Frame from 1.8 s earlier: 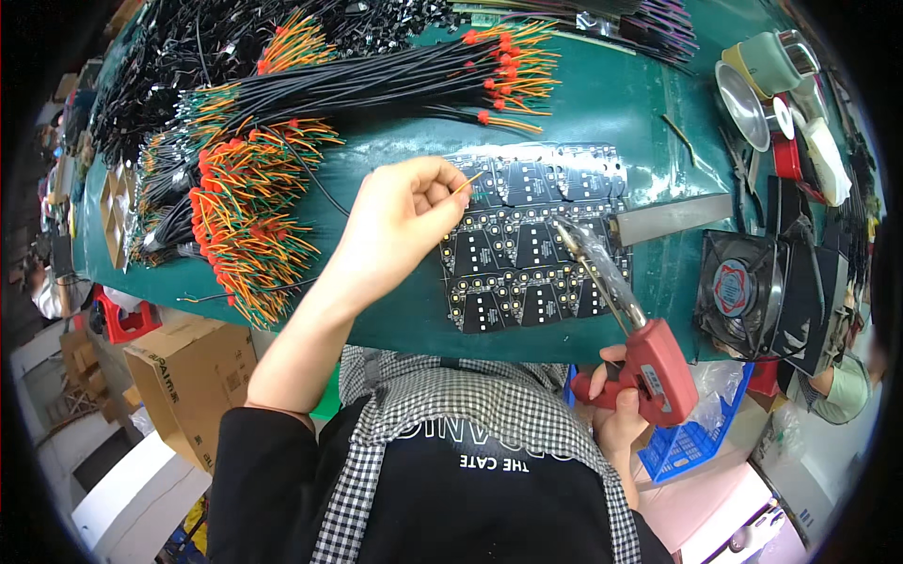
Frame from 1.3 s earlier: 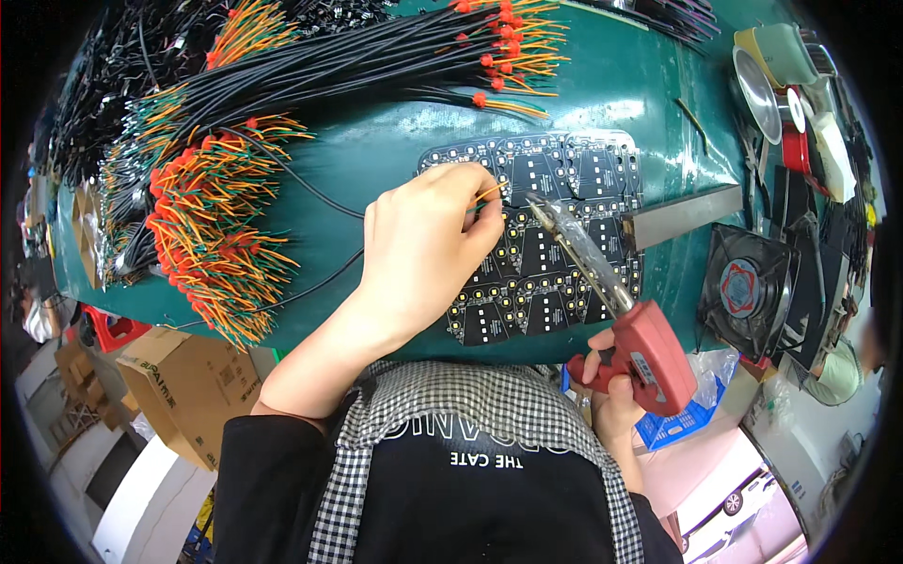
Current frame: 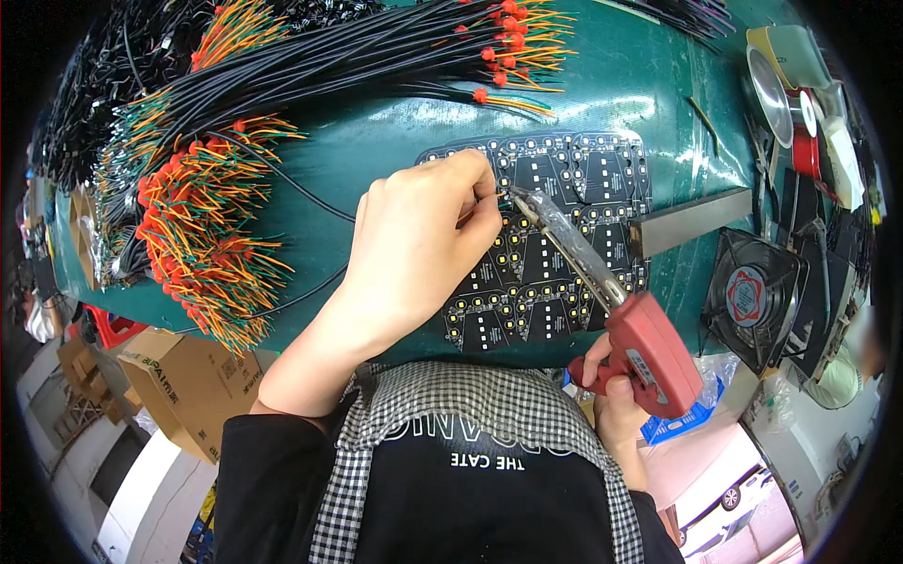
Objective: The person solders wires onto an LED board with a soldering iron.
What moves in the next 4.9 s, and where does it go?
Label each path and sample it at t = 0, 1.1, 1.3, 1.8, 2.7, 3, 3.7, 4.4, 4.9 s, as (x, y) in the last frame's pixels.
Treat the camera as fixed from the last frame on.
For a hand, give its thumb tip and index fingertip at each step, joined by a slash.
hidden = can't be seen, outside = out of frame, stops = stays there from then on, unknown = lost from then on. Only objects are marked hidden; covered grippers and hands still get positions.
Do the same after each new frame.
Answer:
red soldering gun: (642, 336) (694, 334) (697, 337) (677, 339) (669, 339) (677, 342) (689, 338) (676, 333) (690, 339)
black cable with red plug: (322, 203) (366, 217) stops
black cable with red plug: hidden (368, 113) (391, 136) (394, 164) (396, 156) (397, 156) (398, 147) (395, 158) (390, 155)
left hand: (478, 201)/(476, 197) (537, 105)/(537, 99) (570, 146)/(574, 134) (549, 198)/(544, 191) (554, 196)/(543, 188) (556, 195)/(545, 187) (564, 176)/(561, 169) (550, 183)/(547, 179) (548, 181)/(542, 174)
right hand: (612, 384)/(603, 329) (673, 379)/(660, 317) (676, 379)/(668, 315) (656, 383)/(648, 323) (641, 382)/(634, 327) (653, 387)/(651, 324) (660, 384)/(664, 312) (650, 378)/(645, 319) (663, 385)/(664, 312)

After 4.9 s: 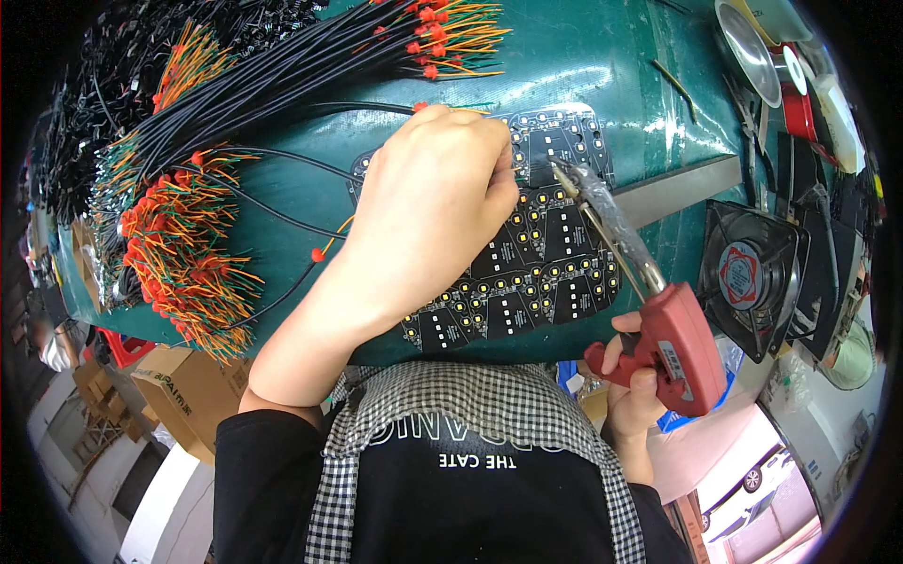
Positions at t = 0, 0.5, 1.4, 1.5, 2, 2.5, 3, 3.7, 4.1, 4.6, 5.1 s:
red soldering gun: (674, 327) (682, 340) (586, 381) (586, 379) (585, 377) (585, 384) (582, 373) (605, 380) (649, 367) (670, 376) (663, 380)
black cable with red plug: (341, 104) (300, 121) (278, 253) (279, 254) (284, 252) (281, 252) (284, 247) (281, 246) (285, 256) (290, 269) (290, 269)
black cable with red plug: hidden hidden hidden hidden hidden hidden hidden hidden (271, 146) (272, 173) (258, 260)
left hand: (494, 169)/(485, 162) (448, 99)/(448, 78) (377, 302)/(387, 284) (379, 305)/(388, 283) (386, 309)/(397, 286) (384, 300)/(392, 285) (387, 287)/(384, 279) (379, 290)/(376, 282) (420, 51)/(414, 38) (437, 157)/(442, 127) (439, 265)/(445, 256)
right hand: (642, 380)/(646, 298) (651, 391)/(656, 310) (535, 426)/(564, 351) (537, 425)/(564, 353) (537, 421)/(563, 355) (539, 430)/(564, 354) (532, 421)/(561, 346) (566, 437)/(571, 345) (616, 423)/(616, 333) (638, 425)/(639, 341) (631, 430)/(636, 346)

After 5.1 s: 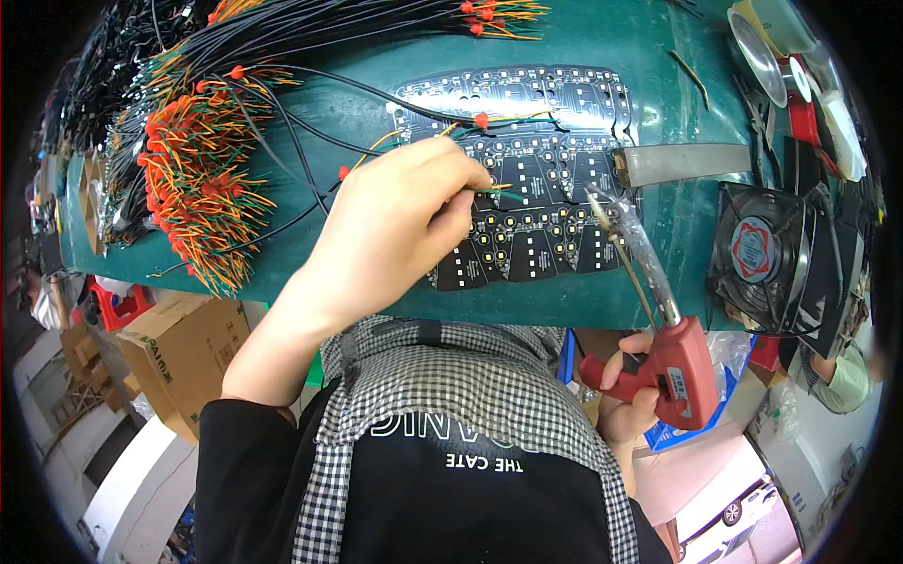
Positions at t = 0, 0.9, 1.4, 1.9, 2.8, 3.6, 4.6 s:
red soldering gun: (681, 352) (629, 343) (655, 347) (632, 347) (666, 336) (684, 350) (665, 347)
black cable with red plug: (282, 164) (295, 174) (295, 174) (295, 170) (323, 211) stops
black cable with red plug: hidden hidden hidden hidden (317, 68) (350, 127) (367, 166)
left hand: (466, 199)/(474, 188) (472, 202)/(471, 188) (469, 201)/(467, 192) (471, 212)/(469, 204) (479, 15)/outside (542, 195)/(542, 178) (539, 203)/(547, 194)
right hand: (652, 402)/(652, 322) (577, 387)/(594, 321) (619, 394)/(617, 324) (595, 395)/(603, 320) (640, 382)/(636, 310) (656, 390)/(655, 319) (635, 396)/(637, 322)

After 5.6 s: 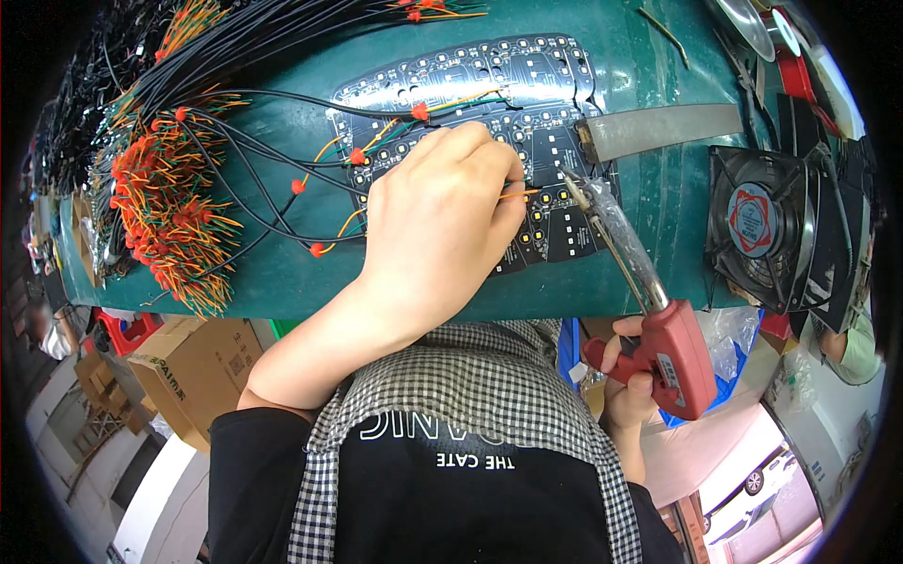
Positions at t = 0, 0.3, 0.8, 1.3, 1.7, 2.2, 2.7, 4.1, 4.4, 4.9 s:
red soldering gun: (673, 338) (666, 334) (656, 329) (665, 333) (676, 323) (669, 359) (586, 372) (586, 376) (587, 373) (587, 367)
black cable with red plug: hidden hidden hidden hidden (266, 44) (183, 139) (246, 241) (244, 259) (239, 265) (239, 265)
left hand: (502, 188)/(504, 173) (500, 173)/(487, 155) (501, 169)/(495, 166) (505, 168)/(499, 161) outside (353, 152)/(349, 145) (386, 274)/(375, 270) (383, 297)/(364, 277) (371, 292)/(363, 294) (380, 289)/(370, 291)
right hand: (640, 387)/(646, 302) (634, 385)/(642, 299) (619, 377)/(616, 300) (616, 381)/(621, 309) (645, 374)/(644, 296) (633, 412)/(634, 327) (543, 418)/(550, 346) (550, 431)/(559, 348) (537, 421)/(556, 353) (538, 415)/(556, 355)

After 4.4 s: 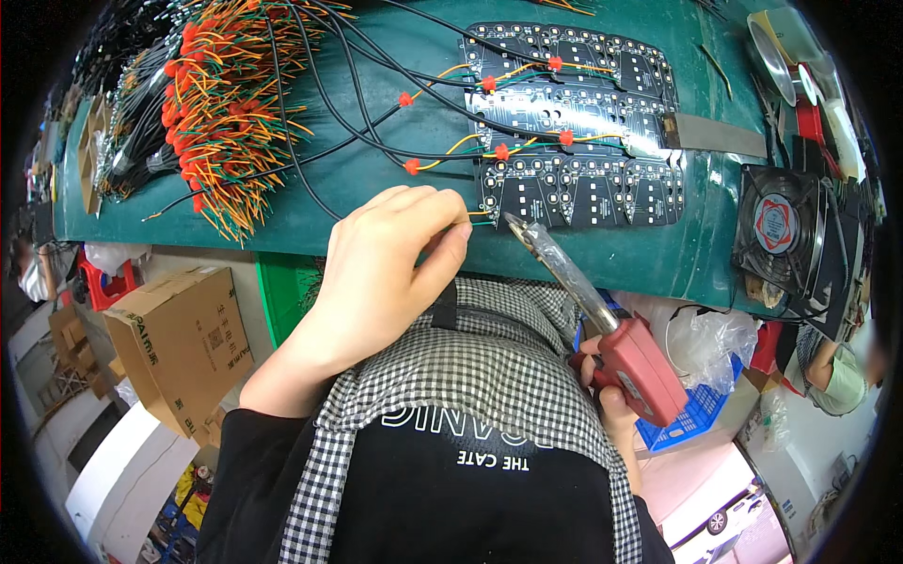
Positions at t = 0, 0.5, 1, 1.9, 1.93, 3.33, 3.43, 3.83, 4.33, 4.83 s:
red soldering gun: (635, 351) (626, 352) (640, 351) (695, 341) (695, 342) (641, 358) (649, 358) (649, 359) (638, 360) (679, 353)
black cable with red plug: (302, 172) (299, 175) (300, 178) (314, 190) stops
black cable with red plug: hidden hidden hidden outside outside (411, 136) (412, 134) (415, 139) (411, 140) (421, 133)
left hand: (458, 228)/(448, 229) (459, 231)/(451, 230) (460, 232)/(455, 229) outside (575, 5)/outside (510, 238)/(548, 206) (511, 235)/(548, 206) (514, 240)/(548, 214) (513, 239)/(542, 217) (533, 228)/(560, 210)
right hand: (590, 396)/(599, 335) (579, 397)/(593, 341) (606, 403)/(606, 328) (672, 380)/(675, 315) (673, 380)/(677, 316) (588, 395)/(612, 340) (599, 396)/(621, 338) (598, 380)/(613, 343) (585, 387)/(604, 355) (653, 395)/(646, 329)

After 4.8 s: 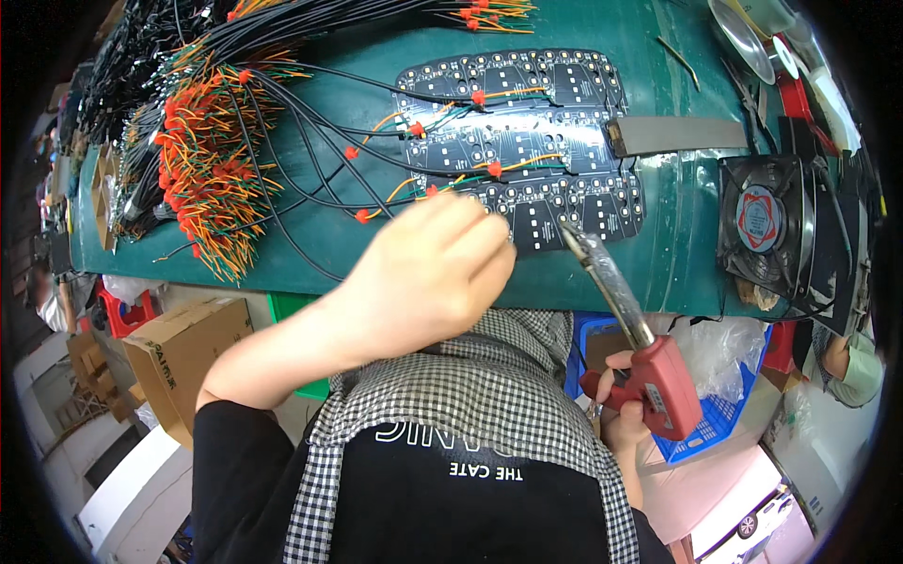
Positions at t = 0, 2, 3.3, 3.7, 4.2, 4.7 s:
red soldering gun: (659, 369) (682, 374) (645, 390) (673, 382) (671, 380) (656, 381)
black cable with red plug: (364, 183) (373, 200) stops
right hand: (627, 415)/(626, 345) (653, 416)/(658, 345) (608, 416)/(628, 365) (646, 424)/(641, 355) (640, 418)/(635, 357) (615, 408)/(627, 362)

